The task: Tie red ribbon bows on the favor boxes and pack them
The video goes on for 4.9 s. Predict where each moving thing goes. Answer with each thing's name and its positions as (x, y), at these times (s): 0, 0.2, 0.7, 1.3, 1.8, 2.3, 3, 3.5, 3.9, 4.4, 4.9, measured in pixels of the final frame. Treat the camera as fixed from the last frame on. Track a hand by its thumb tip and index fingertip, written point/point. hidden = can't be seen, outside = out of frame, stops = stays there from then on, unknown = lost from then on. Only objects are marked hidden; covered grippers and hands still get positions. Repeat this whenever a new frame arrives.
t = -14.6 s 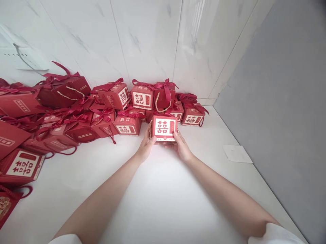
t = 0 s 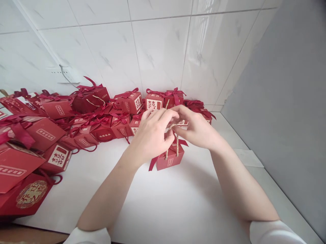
red favor box with bow and gold rope handles: (170, 155) (177, 145) (181, 138) (186, 138) (172, 137) (171, 140) (164, 138) (161, 118) (162, 120) (167, 131) (165, 151)
left hand: (168, 130)/(179, 123) (159, 122)/(167, 111) (153, 119)/(159, 113) (154, 121)/(160, 116) (162, 129)/(164, 131) (162, 134)/(164, 131) (161, 116)/(165, 128) (149, 107)/(154, 114) (152, 107)/(156, 110) (148, 121)/(146, 113) (157, 126)/(154, 121)
right hand: (177, 128)/(169, 118) (191, 119)/(184, 106) (199, 113)/(188, 110) (193, 121)/(185, 121) (189, 156)/(184, 159) (175, 146)/(171, 119) (176, 114)/(167, 126) (177, 107)/(168, 112) (172, 115)/(168, 115) (172, 137)/(176, 108) (185, 142)/(172, 127)

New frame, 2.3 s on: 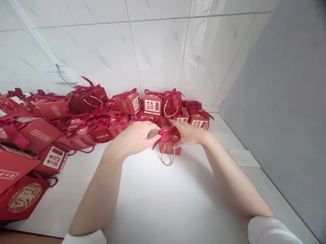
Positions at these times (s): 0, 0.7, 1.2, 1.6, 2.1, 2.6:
red favor box with bow and gold rope handles: (170, 141) (163, 139) (159, 119) (160, 120) (165, 132) (163, 152)
left hand: (161, 135)/(162, 132) (159, 117)/(163, 129) (147, 108)/(153, 115) (150, 108)/(155, 111) (146, 122)/(144, 113) (155, 127)/(153, 122)
right hand: (173, 147)/(170, 119) (174, 115)/(165, 127) (175, 108)/(166, 112) (171, 116)/(166, 116) (170, 138)/(174, 108) (183, 143)/(171, 127)

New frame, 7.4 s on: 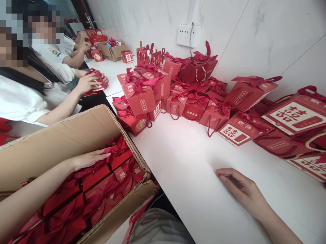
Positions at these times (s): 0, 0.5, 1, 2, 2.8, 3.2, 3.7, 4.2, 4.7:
red favor box with red ribbon bow: (238, 130) (238, 130) (238, 130) (267, 156) (281, 179) (281, 179) (282, 180) (280, 186) (278, 189)
right hand: (222, 178)/(217, 173) (222, 176)/(216, 172) (223, 173)/(216, 171) outside/(310, 217) outside/(322, 185) (320, 169)/(300, 166) outside/(304, 184) (305, 179)/(307, 195) outside/(290, 174)

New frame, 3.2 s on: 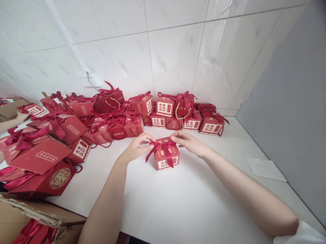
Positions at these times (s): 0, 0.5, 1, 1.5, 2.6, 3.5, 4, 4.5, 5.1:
red favor box with red ribbon bow: (167, 154) (167, 154) (168, 159) (169, 161) (169, 162) (169, 159) stops
left hand: (154, 146)/(154, 145) (158, 140)/(154, 146) (159, 146)/(153, 150) (170, 153)/(168, 147) (159, 163)/(152, 171) (163, 144)/(163, 141) (167, 150)/(167, 150) stops
right hand: (171, 139)/(172, 140) (169, 143)/(173, 150) (169, 147)/(178, 154) (172, 136)/(170, 148) (169, 156)/(169, 157) (173, 170)/(168, 174) (166, 168)/(164, 174) (175, 176)/(170, 180) (173, 178)/(166, 174)

